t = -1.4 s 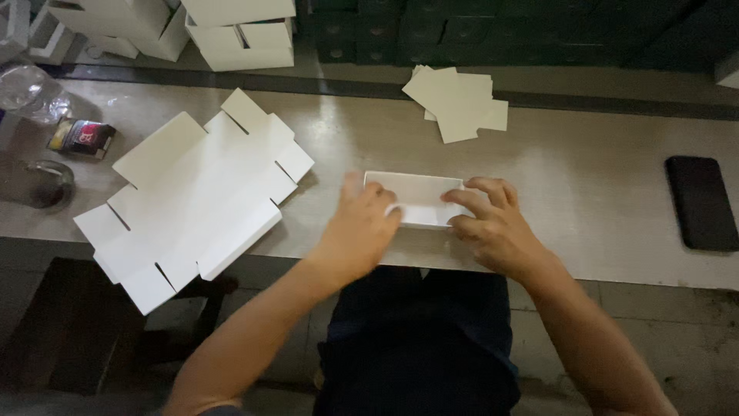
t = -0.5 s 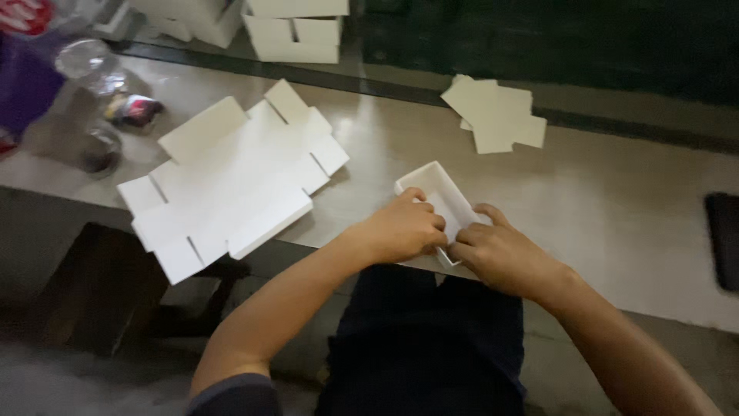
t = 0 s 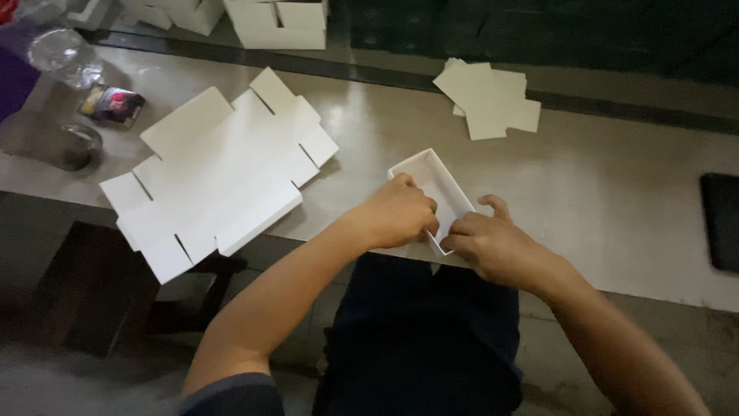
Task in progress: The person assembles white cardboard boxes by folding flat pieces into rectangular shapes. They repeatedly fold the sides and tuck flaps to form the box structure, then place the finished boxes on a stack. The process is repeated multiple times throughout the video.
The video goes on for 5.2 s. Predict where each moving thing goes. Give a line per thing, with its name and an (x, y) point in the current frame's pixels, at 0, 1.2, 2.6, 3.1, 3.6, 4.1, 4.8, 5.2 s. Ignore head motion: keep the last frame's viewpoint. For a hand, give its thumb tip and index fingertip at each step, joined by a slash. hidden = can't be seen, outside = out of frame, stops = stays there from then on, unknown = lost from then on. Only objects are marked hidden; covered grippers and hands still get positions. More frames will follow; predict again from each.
white cardboard box: (435, 200) (442, 190) (445, 195) (446, 192) (444, 190) (427, 182) outside outside
small cardboard insert: (485, 98) (485, 98) (482, 126) (447, 189) (441, 190) hidden hidden hidden
left hand: (426, 230)/(419, 234) (431, 225)/(434, 178) (411, 227)/(395, 167) (416, 223)/(392, 168) (417, 223)/(392, 168) (409, 225)/(397, 219) outside (325, 50)/(299, 0)
right hand: (456, 248)/(454, 249) (463, 246)/(467, 235) (522, 117)/(523, 108) (477, 168)/(475, 160) (443, 196)/(457, 194) (456, 195)/(456, 158) (465, 177)/(463, 167) (466, 178)/(464, 171)

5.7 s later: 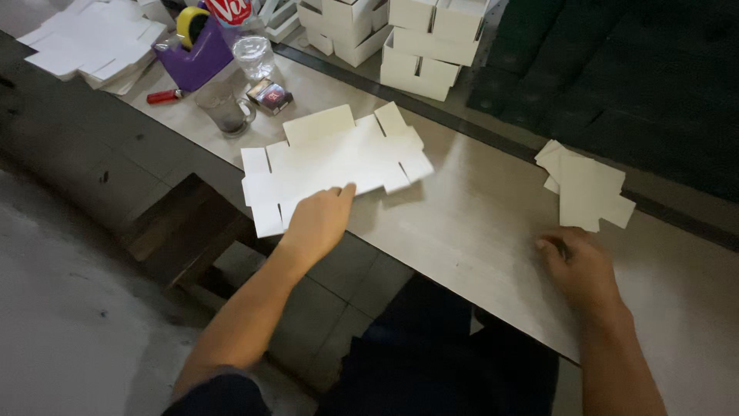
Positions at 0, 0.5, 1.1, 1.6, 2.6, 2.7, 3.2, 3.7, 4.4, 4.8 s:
white foldable cardboard box blank: (335, 165) (335, 160) (299, 106) (507, 267) (493, 275) (496, 276) (501, 281) (515, 291) (516, 289) (517, 279)
left hand: (330, 212)/(346, 195) (347, 198)/(343, 176) (315, 124)/(325, 129) (515, 371)/(534, 331) (410, 284)/(459, 265) (420, 278)/(462, 267) (457, 253)/(443, 227) (478, 301)/(492, 300) (477, 306)/(493, 288) (463, 288)/(480, 290)
right hand: (541, 244)/(541, 237) (546, 240)/(543, 236) (558, 234)/(559, 229) (615, 325)/(617, 292) (551, 411)/(570, 320) (561, 383)/(571, 320) (579, 314)/(605, 300) (530, 334)/(523, 324) (515, 302)/(510, 298) (492, 337)/(506, 292)

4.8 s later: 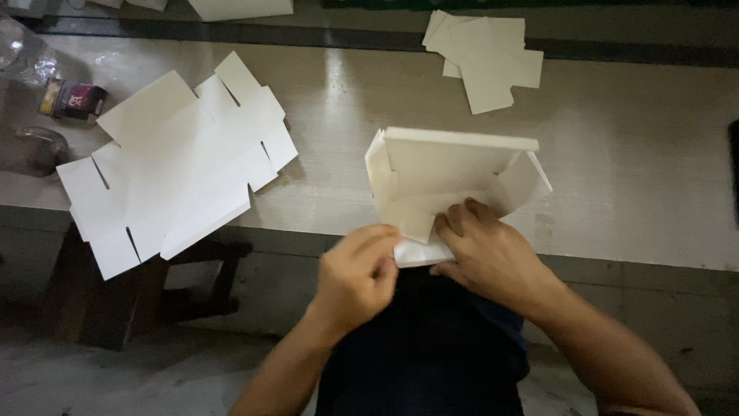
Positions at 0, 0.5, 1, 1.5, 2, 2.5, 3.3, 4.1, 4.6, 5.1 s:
white foldable cardboard box blank: (448, 194) (453, 202) (457, 207) (460, 194) (461, 203) (450, 194) (454, 183) (435, 167) stops
left hand: (385, 249)/(403, 244) (408, 228)/(382, 168) (403, 217)/(386, 189) (383, 240)/(393, 191) (391, 245)/(395, 193) (414, 224)/(385, 175) (395, 225)/(395, 195) (411, 233)/(391, 172) (411, 218)/(416, 216) (428, 225)/(433, 224)
right hand: (441, 270)/(437, 221) (435, 272)/(441, 219) (435, 270)/(432, 221) (451, 225)/(445, 223) (454, 248)/(438, 226) (451, 241)/(428, 213) (429, 194)/(436, 200) (427, 230)/(429, 227) (439, 237)/(441, 234) (464, 241)/(466, 239)

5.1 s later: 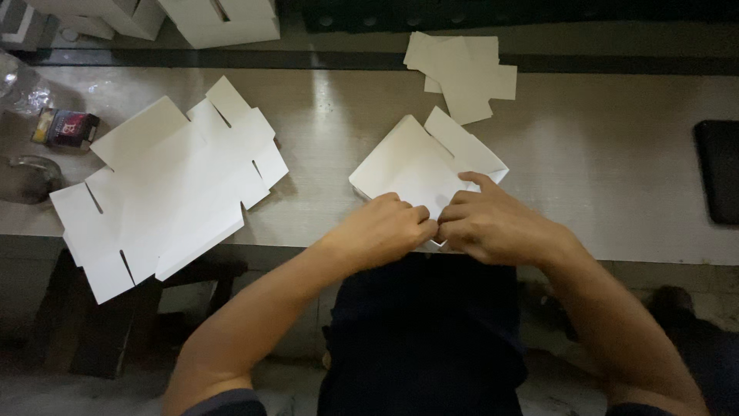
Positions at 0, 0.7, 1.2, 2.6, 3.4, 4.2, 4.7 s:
white foldable cardboard box blank: (425, 176) (427, 176) (419, 181) (439, 184) (446, 178) (452, 177) (453, 178)
left hand: (416, 230)/(421, 230) (423, 245)/(412, 239) (413, 225)/(414, 225) (421, 241)/(415, 240) (422, 229)/(417, 229) (426, 229)/(421, 226) (420, 230)/(416, 225)
right hand: (452, 245)/(454, 243) (445, 232)/(446, 218) (448, 221)/(457, 223) (468, 237)/(455, 227) (455, 237)/(449, 231) (453, 228)/(451, 230) (448, 231)/(448, 231)

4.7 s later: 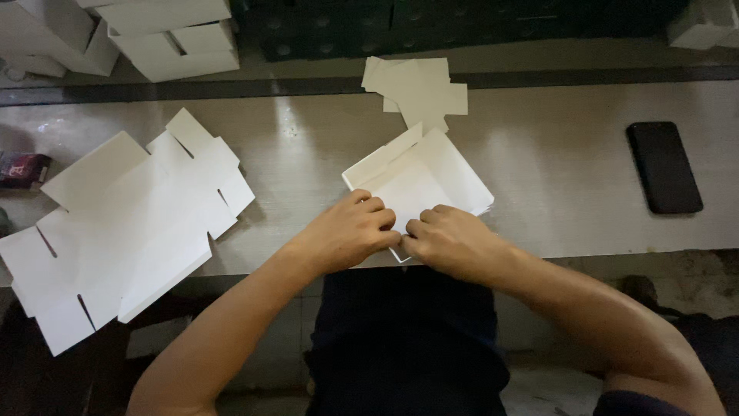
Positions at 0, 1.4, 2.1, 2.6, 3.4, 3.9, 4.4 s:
white foldable cardboard box blank: (416, 192) (416, 201) (414, 193) (406, 209) (401, 225) (395, 226) (401, 220)
left hand: (389, 245)/(385, 240) (390, 258)/(388, 245) (410, 246)/(389, 233) (411, 260)/(380, 230) (356, 248)/(356, 241) (364, 248)/(354, 233) (374, 228)/(383, 225)
right hand: (416, 243)/(416, 243) (419, 265)/(412, 263) (421, 238)/(417, 229) (420, 241)/(427, 209) (457, 210)/(432, 187) (428, 214)/(431, 198) (430, 227)/(414, 215)

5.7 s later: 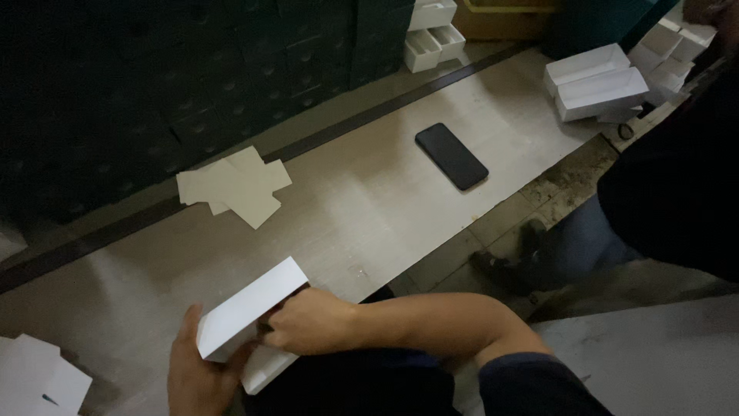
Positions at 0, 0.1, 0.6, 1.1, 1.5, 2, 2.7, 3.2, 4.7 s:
white foldable cardboard box blank: (255, 321) (256, 318) (257, 311) (256, 308) (260, 308) (255, 312) (254, 297) (261, 296) (235, 309)
left hand: (255, 343)/(199, 307) (252, 341)/(202, 307) (234, 358)/(200, 315) (240, 340)/(206, 312) (238, 343)/(206, 313) (227, 366)/(199, 317) (233, 369)/(227, 348) (254, 363)/(251, 352) (218, 366)/(208, 348)
right hand: (284, 334)/(282, 336) (283, 334)/(283, 336) (288, 338)/(290, 334) (262, 333)/(255, 332) (271, 369)/(255, 337) (255, 387)/(254, 341) (261, 344)/(258, 341) (281, 342)/(280, 338) (286, 304)/(290, 299)

